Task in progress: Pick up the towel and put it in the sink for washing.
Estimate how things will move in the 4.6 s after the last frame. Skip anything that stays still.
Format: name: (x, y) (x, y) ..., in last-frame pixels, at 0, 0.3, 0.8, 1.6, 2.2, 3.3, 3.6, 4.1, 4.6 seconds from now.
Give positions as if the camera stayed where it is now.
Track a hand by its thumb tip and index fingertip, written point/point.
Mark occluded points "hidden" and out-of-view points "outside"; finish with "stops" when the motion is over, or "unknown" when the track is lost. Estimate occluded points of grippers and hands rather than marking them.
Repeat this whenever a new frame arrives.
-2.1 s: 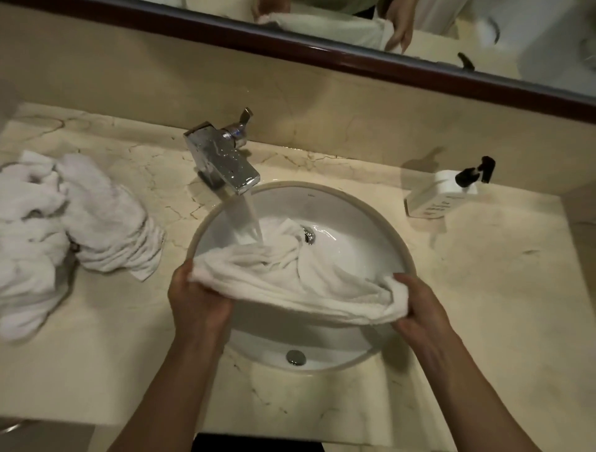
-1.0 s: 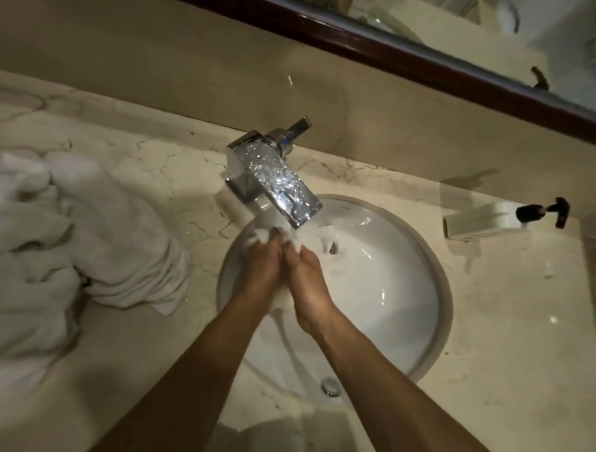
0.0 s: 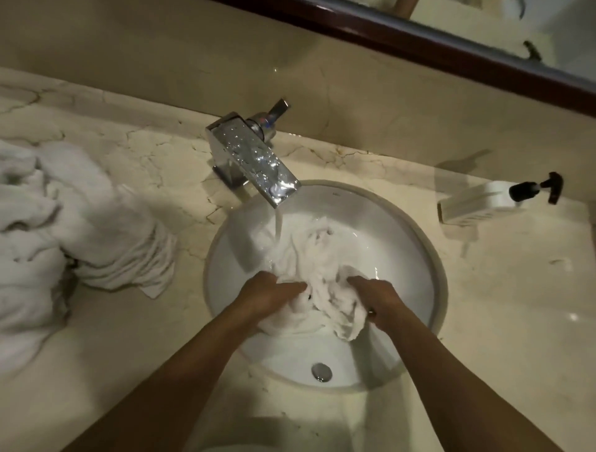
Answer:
white towel with dark logo: (312, 280) (309, 278) (316, 285) (314, 292) (300, 283) (289, 261) (281, 272) (296, 288) (304, 287)
left hand: (303, 277)/(291, 294) (289, 268)/(274, 246) (266, 259)/(260, 266) (277, 264)/(283, 266) (283, 274)/(292, 261) (284, 263)/(300, 258) (272, 242)/(282, 247) (253, 265)/(258, 267) (269, 268)/(270, 267)
right hand: (347, 280)/(351, 290) (316, 294)/(331, 267) (372, 286)/(378, 304) (366, 291)/(339, 287) (305, 304)/(295, 279) (291, 246)/(277, 245) (298, 264)/(285, 255) (338, 302)/(332, 304) (347, 278)/(351, 272)

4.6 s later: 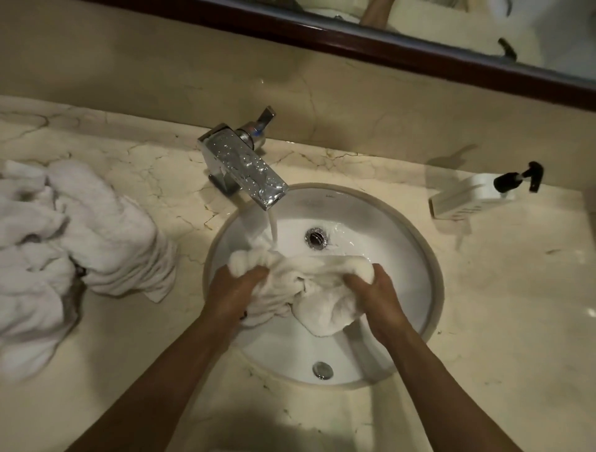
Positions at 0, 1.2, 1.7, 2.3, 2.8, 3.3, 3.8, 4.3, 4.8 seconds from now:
white towel with dark logo: (300, 287) (298, 266) (269, 285) (279, 272) (271, 272) (283, 264) (275, 276) (301, 281) (316, 284)
left hand: (265, 270)/(266, 268) (319, 271)/(327, 263) (272, 219)/(281, 231) (283, 224)/(281, 230) (284, 260)/(278, 246) (244, 212)/(252, 223) (250, 265)/(256, 223) (295, 289)/(290, 273) (301, 268)/(295, 256)
right hand: (342, 276)/(346, 271) (307, 246)/(290, 250) (270, 247)/(259, 257) (278, 225)/(267, 229) (271, 230)/(257, 237) (323, 253)/(323, 250) (293, 300)/(292, 262) (306, 281)/(318, 273) (330, 279)/(322, 273)

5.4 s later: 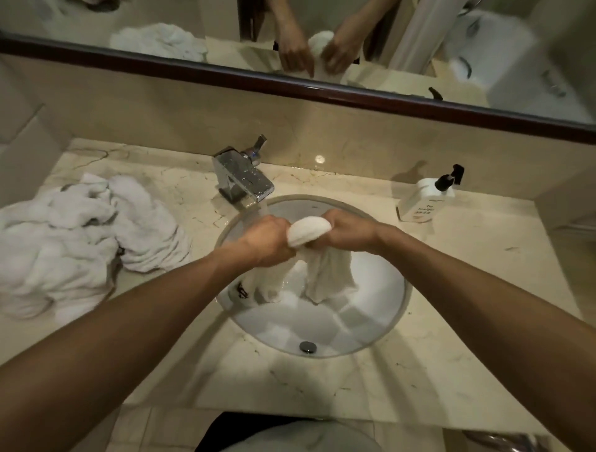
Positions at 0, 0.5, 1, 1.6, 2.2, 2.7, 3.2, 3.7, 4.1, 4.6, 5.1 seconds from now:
white towel with dark logo: (305, 256) (309, 230) (290, 208) (306, 260) (286, 259) (282, 261) (284, 252) (288, 257) (288, 262) (286, 260) (289, 256)
left hand: (297, 252)/(291, 237) (314, 229)/(302, 215) (279, 161)/(299, 167) (296, 267)/(272, 209) (285, 228)/(297, 241) (283, 232)/(287, 235) (263, 223)/(285, 232) (283, 224)/(293, 231) (292, 230)/(288, 239) (276, 245)/(267, 235) (278, 244)/(275, 243)
right hand: (310, 247)/(306, 244) (308, 219)/(304, 199) (270, 252)/(286, 220) (289, 248)/(289, 221) (301, 248)/(284, 260) (287, 232)/(274, 241) (274, 253)/(264, 256) (280, 262)/(272, 269) (278, 278)/(274, 278) (298, 267)/(297, 266) (309, 239)/(298, 245)

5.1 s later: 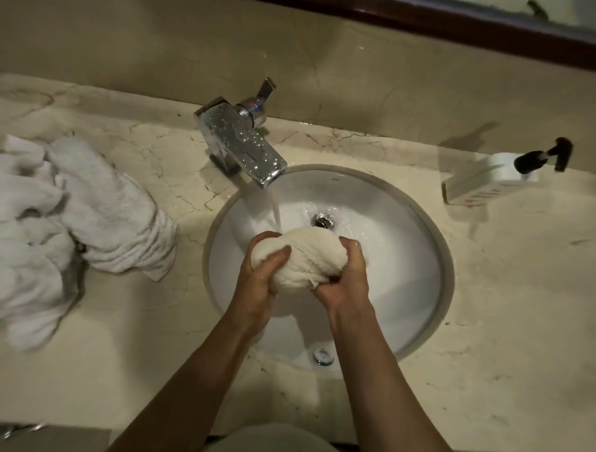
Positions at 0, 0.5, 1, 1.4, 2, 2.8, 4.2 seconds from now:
white towel with dark logo: (305, 257) (305, 250) (316, 262) (320, 271) (295, 276) (285, 263) (302, 255)
left hand: (292, 248)/(287, 238) (298, 233)/(315, 238) (292, 222)/(311, 247) (302, 247)/(297, 242) (289, 255)/(300, 266) (281, 263)/(282, 237) (272, 233)/(281, 246)
right hand: (332, 234)/(316, 237) (310, 222)/(309, 218) (338, 233)/(333, 236) (346, 256)/(346, 255) (295, 250)/(296, 244) (315, 250)/(343, 239) (330, 223)/(332, 223)

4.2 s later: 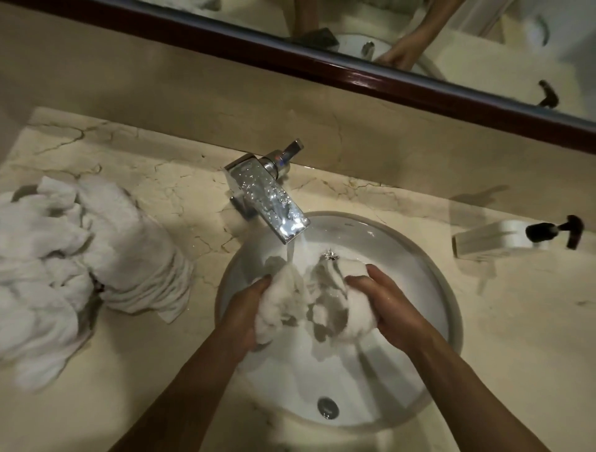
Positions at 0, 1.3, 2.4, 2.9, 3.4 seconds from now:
white towel with dark logo: (314, 303) (304, 295) (285, 306) (289, 298) (288, 307)
left hand: (286, 279)/(293, 290) (280, 288)/(278, 287) (285, 252)/(291, 256) (287, 249)/(295, 250) (279, 263)/(281, 264)
right hand: (345, 275)/(345, 271) (326, 262)/(321, 258) (289, 250)/(289, 271) (274, 237)/(265, 239) (289, 265)/(272, 264)

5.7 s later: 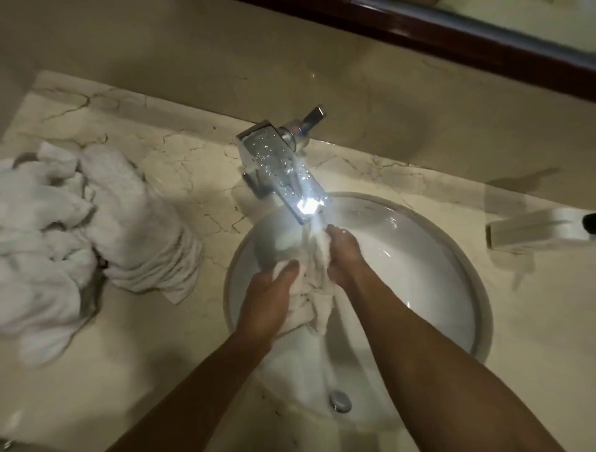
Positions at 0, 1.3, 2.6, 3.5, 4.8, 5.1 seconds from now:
left hand: (298, 261)/(305, 269) (295, 231)/(301, 254) (321, 274)/(308, 283) (304, 230)/(307, 254) (294, 253)/(323, 248) (297, 245)/(304, 258)
right hand: (324, 231)/(315, 238) (295, 233)/(284, 254) (301, 260)/(293, 259) (295, 232)/(283, 244) (340, 232)/(320, 239) (308, 247)/(289, 255)

